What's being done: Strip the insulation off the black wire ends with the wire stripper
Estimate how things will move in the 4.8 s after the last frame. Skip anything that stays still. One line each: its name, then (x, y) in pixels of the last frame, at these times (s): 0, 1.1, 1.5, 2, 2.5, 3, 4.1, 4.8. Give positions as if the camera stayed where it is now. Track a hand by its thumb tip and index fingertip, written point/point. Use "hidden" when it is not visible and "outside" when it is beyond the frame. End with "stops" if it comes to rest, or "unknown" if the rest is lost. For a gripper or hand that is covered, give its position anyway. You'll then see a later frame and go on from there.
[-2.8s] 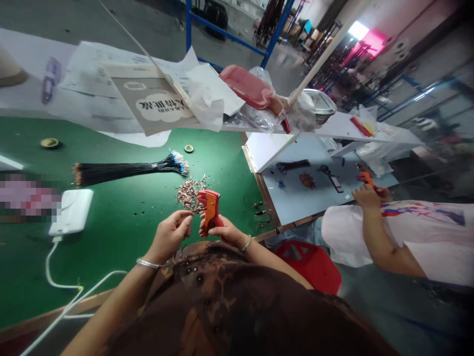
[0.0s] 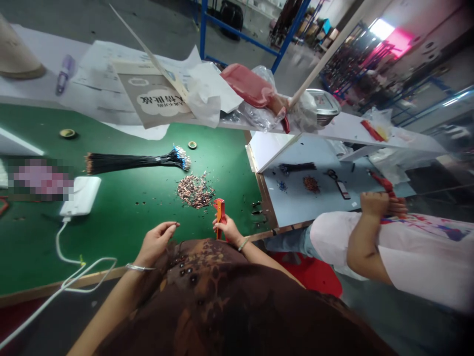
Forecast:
orange and red wire stripper: (220, 215) (209, 227) (211, 206) (215, 204) (209, 203) (211, 201) (209, 202) (209, 205)
single black wire: (176, 226) (175, 228) (174, 204) (190, 201) (190, 199) (192, 197) (191, 200) (192, 202)
left hand: (178, 227)/(178, 227) (176, 226)/(179, 230) (173, 205)/(177, 206) (188, 202)/(190, 204) (190, 200)/(192, 205) (193, 199)/(192, 205) (192, 200)/(191, 204) (192, 204)/(192, 207)
right hand: (213, 225)/(216, 218) (203, 234)/(206, 230) (208, 220)/(203, 213) (212, 221)/(206, 221) (210, 216)/(200, 219) (210, 213)/(204, 221) (208, 210)/(205, 217) (208, 216)/(200, 220)

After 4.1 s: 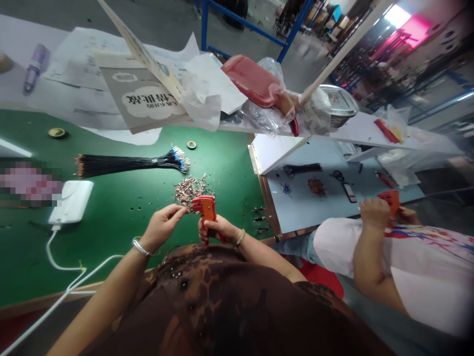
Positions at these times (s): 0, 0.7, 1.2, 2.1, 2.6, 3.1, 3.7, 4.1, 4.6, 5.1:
orange and red wire stripper: (208, 212) (208, 215) (208, 215) (220, 210) (206, 218) (205, 215) (208, 218) (214, 215) (210, 216) (209, 218)
single black wire: (188, 210) (189, 211) (189, 213) (182, 213) (184, 216) (184, 215) (186, 217) (186, 216) (189, 216) (180, 222)
left hand: (189, 211)/(189, 213) (189, 215)/(190, 216) (189, 217)/(189, 218) (182, 215)/(183, 216) (184, 219)/(185, 220) (185, 217)/(186, 220) (188, 217)/(186, 221) (186, 217)/(186, 220) (190, 219)/(189, 221) (182, 222)/(181, 226)
right hand: (206, 222)/(203, 228) (207, 228)/(198, 231) (204, 227)/(209, 231) (215, 219)/(209, 219) (205, 230)/(196, 227) (201, 227)/(205, 230) (205, 229)/(201, 228) (213, 226)/(205, 226) (208, 228)/(203, 227) (206, 229)/(206, 224)

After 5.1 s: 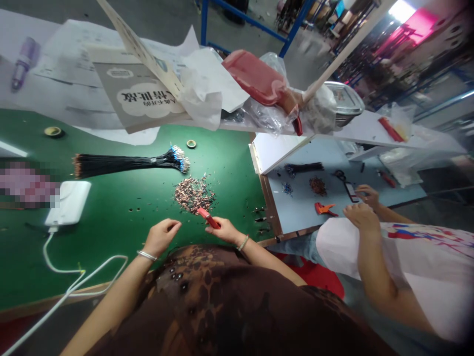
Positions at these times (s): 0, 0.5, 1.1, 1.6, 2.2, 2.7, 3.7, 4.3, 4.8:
orange and red wire stripper: (210, 220) (207, 234) (211, 233) (206, 234) (212, 226) (205, 221) (208, 220) stops
right hand: (206, 231)/(206, 226) (201, 230)/(204, 224) (220, 202)/(221, 211) (205, 229)/(207, 214) (220, 236)/(216, 229) (214, 237)/(195, 227) (210, 236)/(207, 239) (207, 233)/(204, 236) (209, 231)/(204, 236)

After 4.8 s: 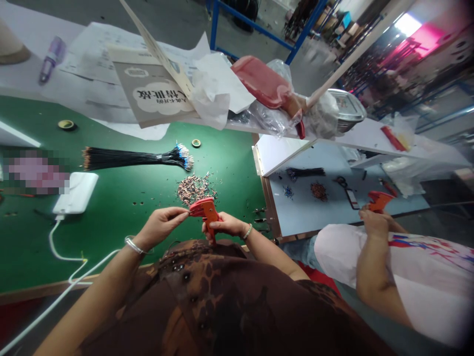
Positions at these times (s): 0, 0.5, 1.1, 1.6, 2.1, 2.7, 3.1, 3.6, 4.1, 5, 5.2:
right hand: (211, 226)/(204, 231) (208, 221)/(210, 230) (216, 222)/(206, 227) (213, 227)/(204, 231) (213, 226)/(205, 232) (208, 225)/(209, 233) (211, 224)/(202, 228) (215, 221)/(198, 219) (214, 224)/(201, 225) (209, 223)/(208, 229) (208, 223)/(208, 227)

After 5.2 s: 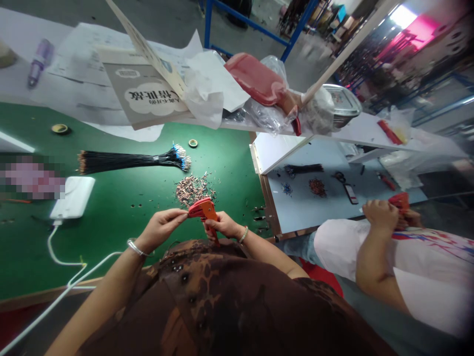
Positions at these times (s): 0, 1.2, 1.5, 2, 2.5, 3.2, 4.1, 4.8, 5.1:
orange and red wire stripper: (207, 212) (213, 232) (213, 232) (213, 232) (211, 229) (212, 208) (202, 207) (194, 217) (195, 217)
single black wire: (187, 213) (188, 220) (186, 225) (164, 227) (174, 218) (174, 213) (190, 221) (178, 216) (173, 213)
left hand: (189, 217)/(189, 217) (187, 225)/(189, 222) (187, 230)/(187, 227) (163, 234)/(168, 227) (177, 221)/(178, 208) (175, 214)/(177, 211) (193, 226)/(192, 220) unknown
right hand: (206, 223)/(207, 227) (188, 212)/(192, 222) (185, 217)/(190, 225) (212, 200)/(214, 188) (221, 234)/(219, 223) (209, 228)/(205, 220) (196, 216)/(196, 218) (199, 233)/(191, 231) (202, 230)/(189, 229)

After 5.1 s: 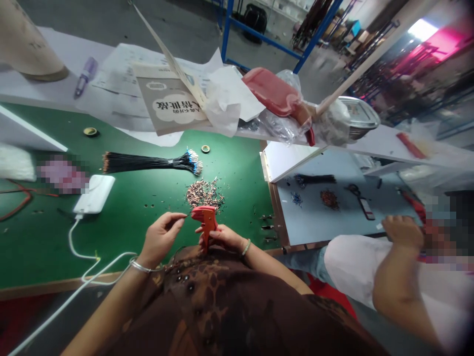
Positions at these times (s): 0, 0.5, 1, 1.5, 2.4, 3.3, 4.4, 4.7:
orange and red wire stripper: (207, 222) (209, 217) (211, 212) (214, 211) (213, 212) (221, 215) stops
single black wire: (184, 216) (189, 214) (203, 217) (206, 214) (206, 217) (195, 211) (199, 213) (192, 208)
left hand: (186, 220)/(186, 219) (191, 220)/(191, 220) (203, 221)/(205, 219) (205, 220)/(205, 219) (205, 225)/(204, 229) (194, 215)/(195, 213) (200, 217)/(200, 218) (192, 214)/(194, 208)
right hand: (211, 234)/(198, 233) (212, 227)/(200, 224) (211, 227)/(204, 226) (211, 228)/(206, 221) (208, 226)/(209, 227) (220, 230)/(211, 226) (216, 227)/(213, 234) (215, 221)/(216, 228)

